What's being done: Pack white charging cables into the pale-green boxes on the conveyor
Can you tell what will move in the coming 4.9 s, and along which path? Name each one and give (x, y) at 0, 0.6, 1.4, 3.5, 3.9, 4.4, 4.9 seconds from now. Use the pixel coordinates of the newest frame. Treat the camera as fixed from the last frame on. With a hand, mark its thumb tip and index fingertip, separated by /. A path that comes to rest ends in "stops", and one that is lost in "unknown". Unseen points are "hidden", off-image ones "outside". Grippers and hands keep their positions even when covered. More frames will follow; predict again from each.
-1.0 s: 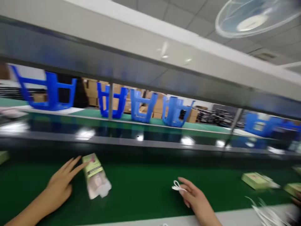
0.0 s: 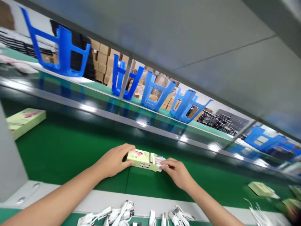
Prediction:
pale-green product box: (143, 160) (144, 160) (161, 165) (182, 168) stops
pale-green product box: (25, 121) (25, 121) hidden (144, 168) (149, 168) (146, 163) (147, 165)
coiled white charging cable: hidden hidden hidden (219, 209) (216, 209) (199, 191) (157, 165)
left hand: (133, 160)/(135, 149) (132, 161)/(136, 152) (130, 156)/(131, 149) (119, 164)/(138, 159) (129, 170)/(150, 169) (141, 168)/(138, 153) (147, 173)/(143, 161)
right hand: (162, 164)/(158, 164) (164, 162)/(159, 160) (215, 221)/(205, 219) (223, 215)/(220, 205) (222, 214)/(218, 202) (207, 195)/(204, 188) (158, 164)/(157, 165)

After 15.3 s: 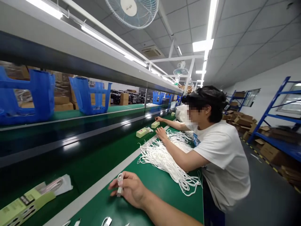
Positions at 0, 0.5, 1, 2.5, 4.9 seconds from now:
pale-green product box: hidden hidden outside (51, 196) (96, 159)
coiled white charging cable: (120, 184) (100, 188) (102, 192) (71, 183) hidden
right hand: (119, 185)/(119, 183) (103, 182)/(107, 192) (98, 194)/(102, 193) (68, 182)/(70, 182) unknown

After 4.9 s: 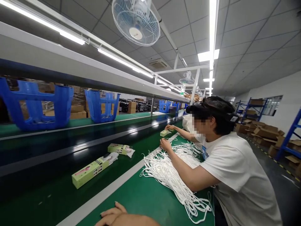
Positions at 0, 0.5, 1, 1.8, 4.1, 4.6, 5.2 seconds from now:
pale-green product box: hidden hidden hidden (43, 205) (91, 173) stops
coiled white charging cable: hidden (107, 207) (84, 179) (78, 186) hidden hidden hidden

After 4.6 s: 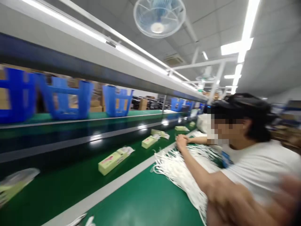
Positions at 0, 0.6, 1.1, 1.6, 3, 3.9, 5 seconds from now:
pale-green product box: (14, 187) (31, 190) (33, 203) (57, 192) (87, 176) (106, 166) (122, 158)
coiled white charging cable: hidden hidden hidden hidden (130, 195) (116, 158) hidden

